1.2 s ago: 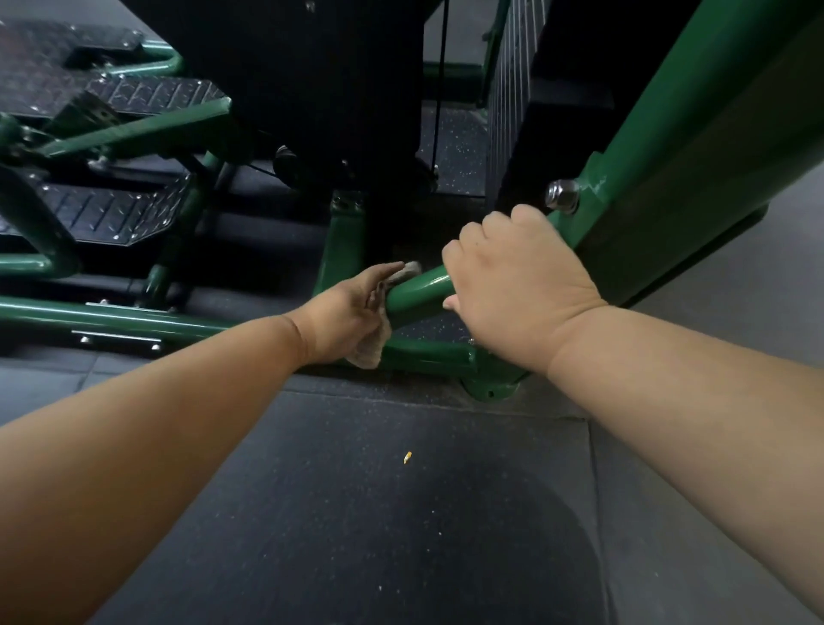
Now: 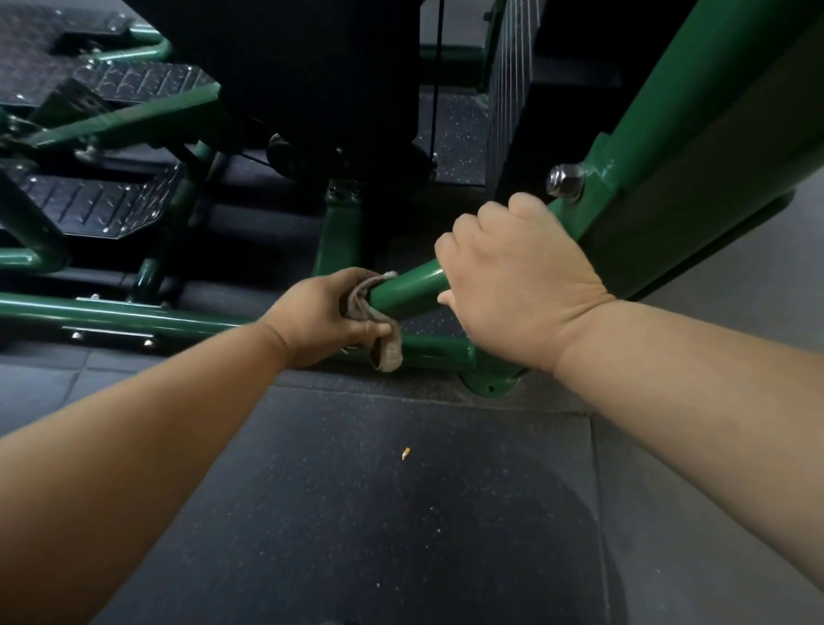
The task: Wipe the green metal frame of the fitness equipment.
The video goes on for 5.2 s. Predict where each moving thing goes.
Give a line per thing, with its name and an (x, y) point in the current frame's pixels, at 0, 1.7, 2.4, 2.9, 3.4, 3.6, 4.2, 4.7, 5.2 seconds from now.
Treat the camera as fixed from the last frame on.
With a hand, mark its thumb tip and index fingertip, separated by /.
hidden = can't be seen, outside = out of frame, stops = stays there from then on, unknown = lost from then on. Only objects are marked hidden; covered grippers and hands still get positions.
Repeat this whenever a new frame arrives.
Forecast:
gray-brown cleaning cloth: (373, 316) (413, 241) (451, 220) (343, 298) (306, 343) (292, 349) (273, 334) (105, 377) outside
left hand: (388, 335)/(386, 285) (427, 264)/(424, 284) (488, 230)/(492, 252) (341, 311)/(345, 307) (306, 328)/(310, 325) (274, 337)/(290, 335) (243, 322)/(262, 319) (93, 347)/(119, 321) outside
right hand: (440, 274)/(470, 258) (465, 273)/(466, 252) (537, 327)/(491, 269) (498, 343)/(468, 266) (454, 312)/(454, 255) (441, 314)/(453, 278) (395, 303)/(426, 278) (96, 386)/(184, 258) outside/(18, 282)

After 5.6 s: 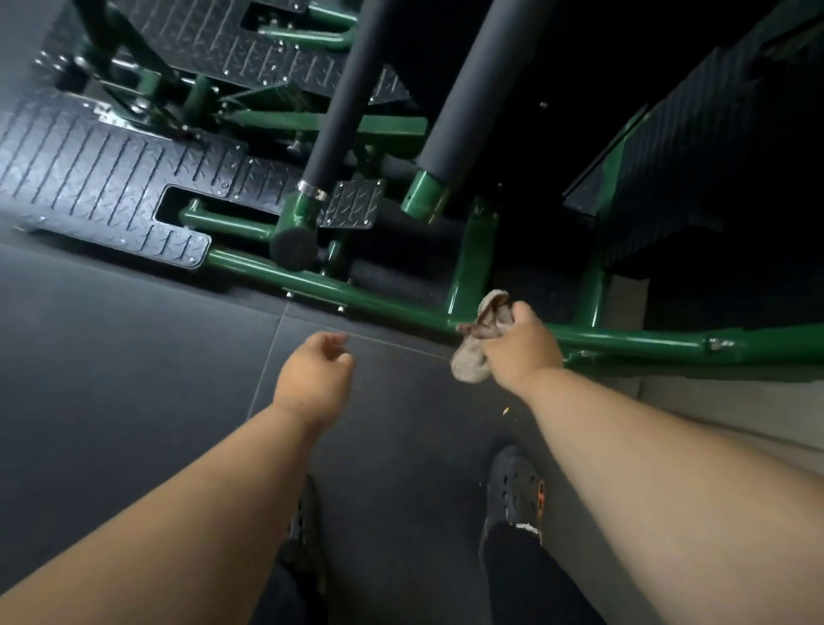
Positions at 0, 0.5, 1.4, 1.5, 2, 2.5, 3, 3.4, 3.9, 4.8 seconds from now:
gray-brown cleaning cloth: (480, 338) (430, 312) (396, 307) (415, 314) (414, 317) (354, 300) (336, 295) (328, 294) (275, 279) (244, 274)
left hand: (346, 353)/(347, 337) (291, 295)/(274, 267) (306, 320)/(303, 301) (310, 322)/(306, 302) (318, 322)/(323, 289) (304, 319)/(308, 287) (274, 326)/(275, 304) (268, 327)/(265, 307) (255, 322)/(248, 301) (232, 331)/(223, 314)
right hand: (495, 343)/(503, 330) (439, 330)/(439, 309) (400, 304)/(411, 304) (420, 309)/(430, 307) (415, 319)/(425, 301) (363, 305)/(366, 286) (337, 298)/(344, 276) (331, 298)/(333, 272) (286, 280)/(276, 253) (269, 280)/(240, 254)

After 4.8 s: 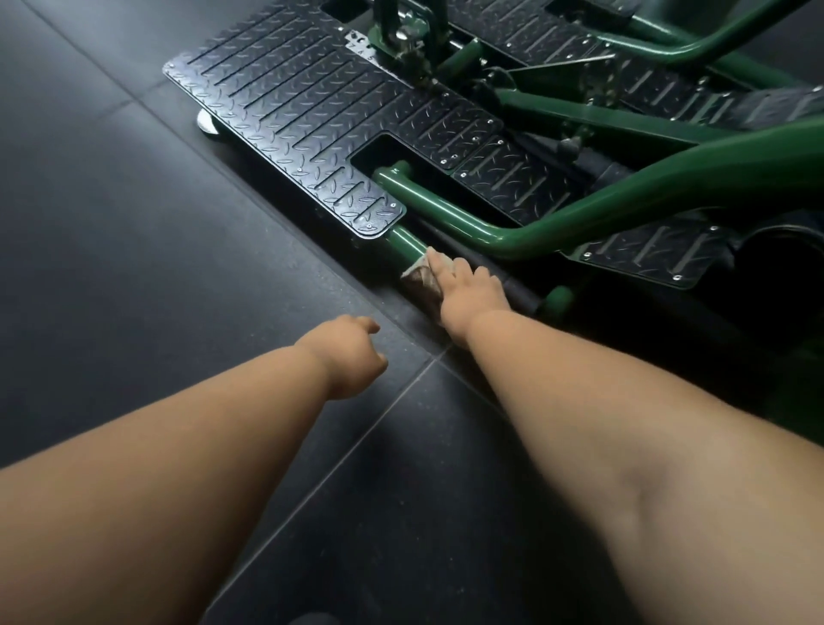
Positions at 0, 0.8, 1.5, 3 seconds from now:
gray-brown cleaning cloth: (424, 277) (602, 419) (669, 459) (802, 418)
left hand: (381, 352)/(376, 318) (497, 360)/(488, 323) (624, 289)/(616, 228) (673, 459)/(645, 401)
right hand: (453, 301)/(434, 247) (626, 449)/(630, 380) (701, 521)/(701, 443) (763, 453)/(806, 396)

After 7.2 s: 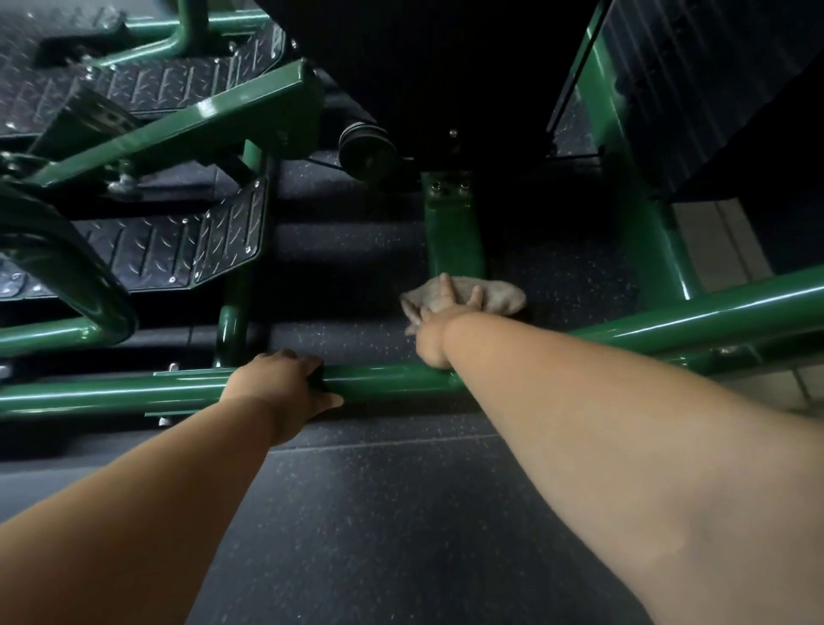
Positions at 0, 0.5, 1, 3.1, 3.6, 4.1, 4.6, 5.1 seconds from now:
gray-brown cleaning cloth: hidden (459, 267) (455, 231) (428, 312) (428, 325) (429, 339) (396, 341) (312, 368)
left hand: (345, 393)/(322, 362) (344, 393)/(323, 361) (343, 393)/(322, 357) (345, 395)/(322, 365) (345, 394)/(322, 359) (345, 395)/(322, 357) (282, 424)/(260, 378) (275, 419)/(263, 366)

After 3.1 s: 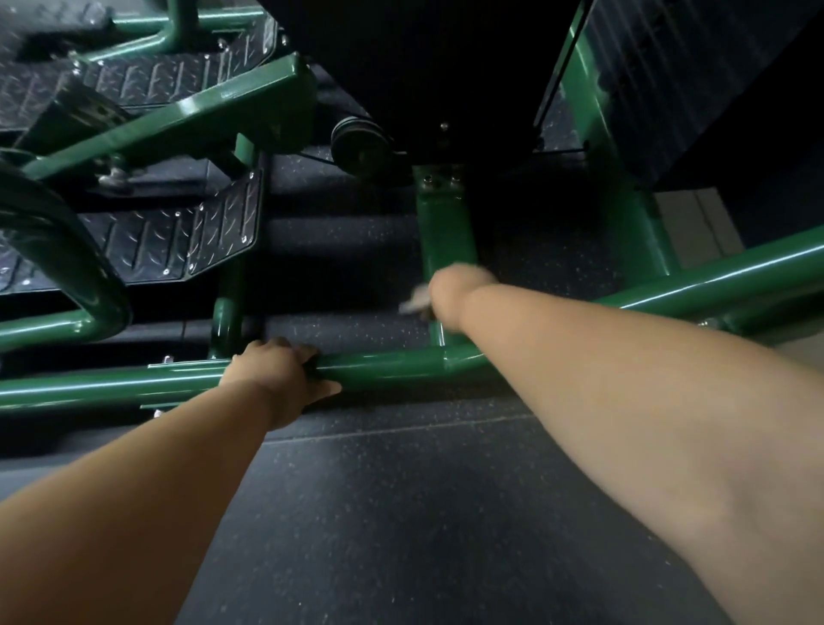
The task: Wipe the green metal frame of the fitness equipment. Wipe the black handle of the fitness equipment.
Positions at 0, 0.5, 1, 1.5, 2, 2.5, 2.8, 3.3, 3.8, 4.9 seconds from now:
gray-brown cleaning cloth: (422, 300) (423, 313) (424, 326) (392, 329) (311, 355) (295, 345) (290, 328) (225, 357) (233, 322) hidden
left hand: (343, 382)/(319, 355) (342, 381)/(319, 349) (343, 382)/(318, 347) (281, 410)/(258, 367) (273, 406)/(260, 356) (240, 415)/(253, 358) (233, 424)/(246, 360) (205, 429)/(190, 378) (183, 327)/(227, 345) unknown

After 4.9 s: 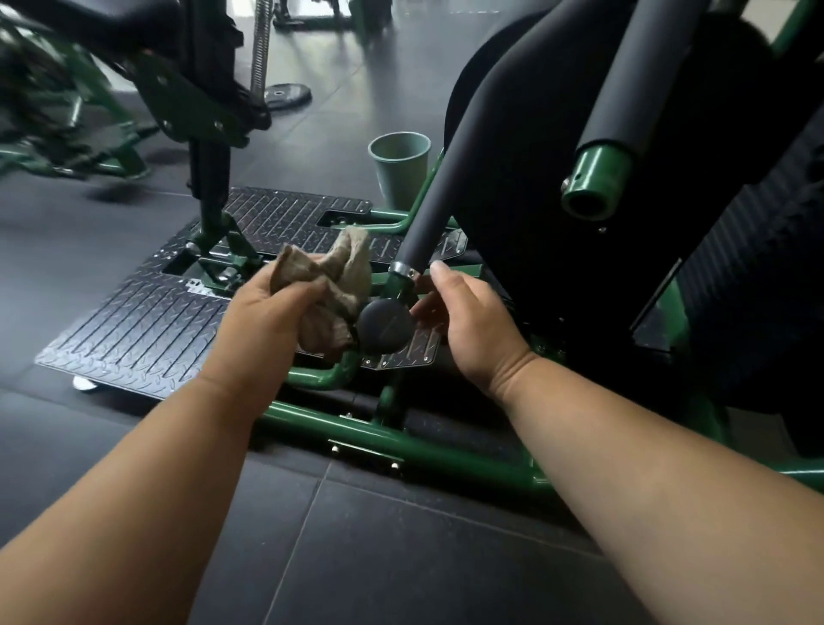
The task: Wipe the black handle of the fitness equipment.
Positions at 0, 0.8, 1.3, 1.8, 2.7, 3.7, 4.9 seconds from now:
gray-brown cleaning cloth: (326, 290) (391, 278) (422, 249) (390, 205) (456, 258) (426, 253) hidden
left hand: (322, 287)/(339, 278) (386, 251)/(354, 283) (439, 261)/(406, 264) (420, 194)/(404, 200) (407, 264)/(408, 236) (380, 271)/(385, 248) (384, 275)/(385, 253)
right hand: (433, 264)/(414, 304) (416, 269)/(435, 276) (479, 259)/(474, 271) (444, 238)/(439, 237) (487, 223)/(480, 227) (453, 211)/(417, 241) unknown

